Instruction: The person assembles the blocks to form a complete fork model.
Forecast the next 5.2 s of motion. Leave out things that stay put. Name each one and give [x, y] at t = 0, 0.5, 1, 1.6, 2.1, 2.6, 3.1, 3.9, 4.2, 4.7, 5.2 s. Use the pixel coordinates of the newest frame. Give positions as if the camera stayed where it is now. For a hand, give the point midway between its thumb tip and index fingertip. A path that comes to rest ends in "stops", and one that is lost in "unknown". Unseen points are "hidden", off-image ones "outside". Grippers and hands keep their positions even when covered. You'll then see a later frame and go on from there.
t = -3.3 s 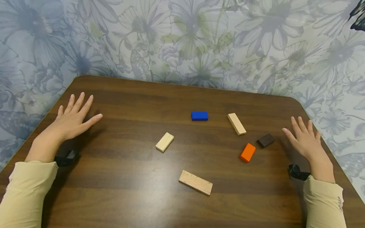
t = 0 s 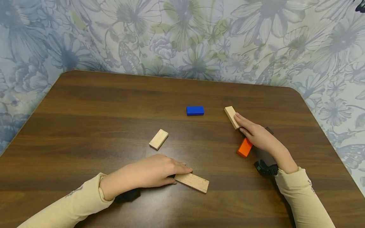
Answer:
long speckled wooden block: [192, 181] [192, 182] [193, 181] [198, 151] [195, 145] [196, 144] [197, 145] [193, 150] [192, 151] stops
left hand: [179, 177] [179, 176] [181, 171] [186, 144] [184, 138] [190, 136] [197, 141] [194, 149] [192, 152] [191, 155] [191, 155]

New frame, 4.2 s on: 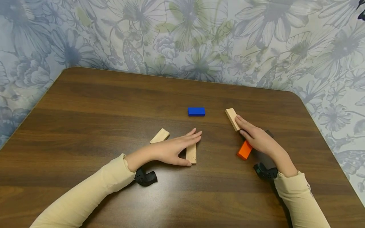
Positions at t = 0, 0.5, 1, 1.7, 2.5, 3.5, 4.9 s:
long pale wooden block: [233, 120] [234, 120] [234, 120] [226, 117] [191, 128] [189, 132] [189, 131]
left hand: [192, 150] [191, 154] [191, 154] [191, 155] [189, 158] [189, 157] [184, 151]

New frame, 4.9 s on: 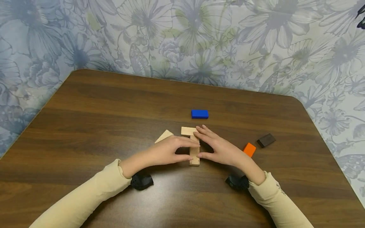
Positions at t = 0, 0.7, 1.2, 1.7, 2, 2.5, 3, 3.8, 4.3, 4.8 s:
short pale wooden block: [164, 137] [164, 137] [164, 137] [165, 140] [166, 140] [165, 137] [168, 137] [187, 170] [190, 178] [192, 177]
left hand: [191, 152] [154, 133] [160, 137] [161, 139] [161, 140] [160, 137] [163, 137] [182, 169] [184, 176] [184, 174]

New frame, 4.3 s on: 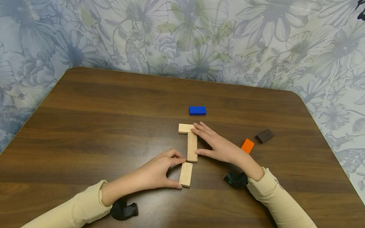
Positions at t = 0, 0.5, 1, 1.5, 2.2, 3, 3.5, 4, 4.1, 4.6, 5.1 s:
short pale wooden block: [186, 174] [188, 173] [189, 173] [193, 174] stops
left hand: [180, 172] [180, 171] [181, 161] [182, 166] [191, 168] stops

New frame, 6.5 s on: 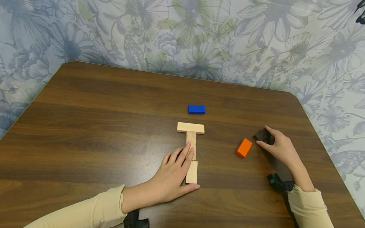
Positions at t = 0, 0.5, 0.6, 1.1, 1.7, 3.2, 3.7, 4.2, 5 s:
dark brown block: [262, 136] [262, 132] [261, 131] [237, 115] [208, 117] [206, 119] stops
right hand: [257, 134] [256, 132] [255, 130] [230, 116] [202, 116] [200, 118] [199, 117] [200, 117] [197, 121]

